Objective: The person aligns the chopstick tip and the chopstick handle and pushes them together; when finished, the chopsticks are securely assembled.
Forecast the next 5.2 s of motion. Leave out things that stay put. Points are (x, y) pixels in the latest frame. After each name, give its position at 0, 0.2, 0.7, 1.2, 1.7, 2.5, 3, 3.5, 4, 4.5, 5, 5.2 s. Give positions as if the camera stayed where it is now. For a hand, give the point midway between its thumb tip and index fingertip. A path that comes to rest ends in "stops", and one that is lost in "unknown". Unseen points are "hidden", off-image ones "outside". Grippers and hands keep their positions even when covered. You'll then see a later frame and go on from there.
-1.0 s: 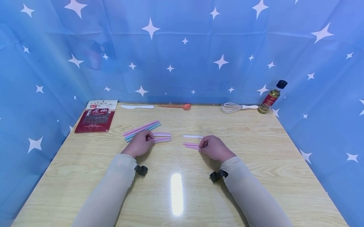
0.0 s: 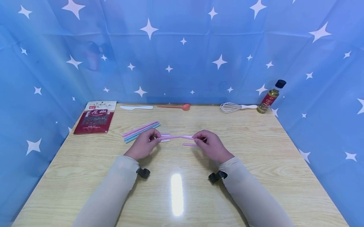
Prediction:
pink chopstick handle: (169, 137) (169, 138) (168, 141) (169, 141) (152, 130) (142, 136) stops
pink chopstick tip: (187, 137) (187, 139) (186, 140) (187, 140) (170, 125) (157, 129) stops
white chopstick handle: (164, 134) (164, 134) (164, 134) (164, 134) (164, 134) (164, 134) (164, 134) (164, 134) (162, 136) (163, 140) stops
left hand: (165, 139) (165, 139) (166, 140) (166, 141) (148, 133) (136, 140) (150, 136) (158, 137) (160, 141) stops
right hand: (198, 140) (199, 140) (198, 142) (197, 140) (199, 137) (200, 137) (201, 143) (200, 146) (201, 148) (203, 149) (203, 147) (201, 144)

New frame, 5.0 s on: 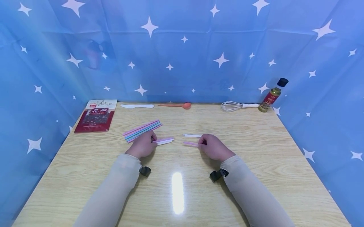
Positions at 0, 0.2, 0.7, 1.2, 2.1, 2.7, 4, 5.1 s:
pink chopstick handle: (163, 139) (164, 140) (168, 136) (169, 136) (171, 138) (162, 134) (142, 137) (148, 133)
pink chopstick tip: (191, 144) (190, 143) (188, 136) (188, 136) (189, 139) (183, 134) (158, 129) (158, 128)
left hand: (160, 142) (161, 142) (165, 137) (166, 137) (167, 139) (155, 135) (135, 142) (162, 144)
right hand: (204, 146) (202, 143) (201, 137) (200, 138) (200, 140) (201, 136) (201, 136) (200, 141)

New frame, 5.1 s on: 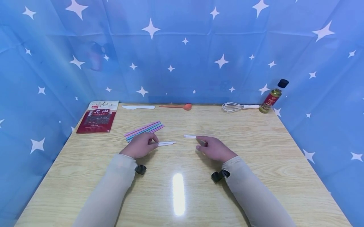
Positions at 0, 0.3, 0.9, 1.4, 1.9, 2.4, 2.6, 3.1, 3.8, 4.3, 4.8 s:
white chopstick handle: (163, 144) (163, 145) (164, 147) (169, 142) (169, 142) (169, 140) (170, 141) (171, 140) (164, 140) (150, 137) (145, 137)
white chopstick tip: (191, 137) (191, 138) (194, 147) (188, 141) (188, 140) (187, 141) (188, 141) (189, 141) (184, 140) (169, 133) (160, 130)
left hand: (163, 144) (161, 146) (159, 148) (165, 144) (165, 143) (167, 142) (167, 142) (169, 142) (160, 140) (146, 139) (138, 143)
right hand: (201, 142) (201, 142) (206, 149) (200, 142) (200, 142) (200, 141) (200, 142) (200, 142) (199, 138) stops

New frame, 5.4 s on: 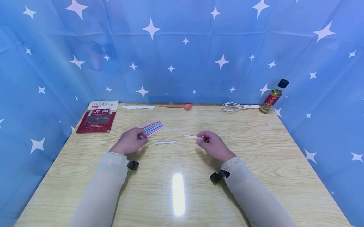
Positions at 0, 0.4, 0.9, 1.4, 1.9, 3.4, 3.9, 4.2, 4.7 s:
white chopstick tip: (192, 136) (192, 136) (194, 144) (192, 144) (187, 142) (189, 142) stops
left hand: (151, 140) (164, 143) (162, 151) (162, 147) (165, 145) (166, 143) (167, 145) (167, 143) (167, 141)
right hand: (201, 139) (201, 140) (202, 145) (204, 147) (199, 143) (201, 142) stops

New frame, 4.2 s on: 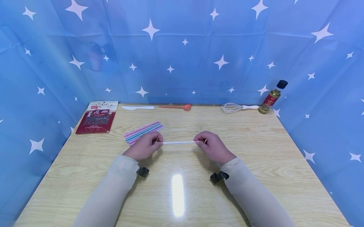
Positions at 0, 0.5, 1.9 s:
white chopstick handle: (171, 143) (169, 140) (146, 138)
white chopstick tip: (189, 142) (189, 140) (160, 131)
left hand: (167, 143) (166, 141) (139, 144)

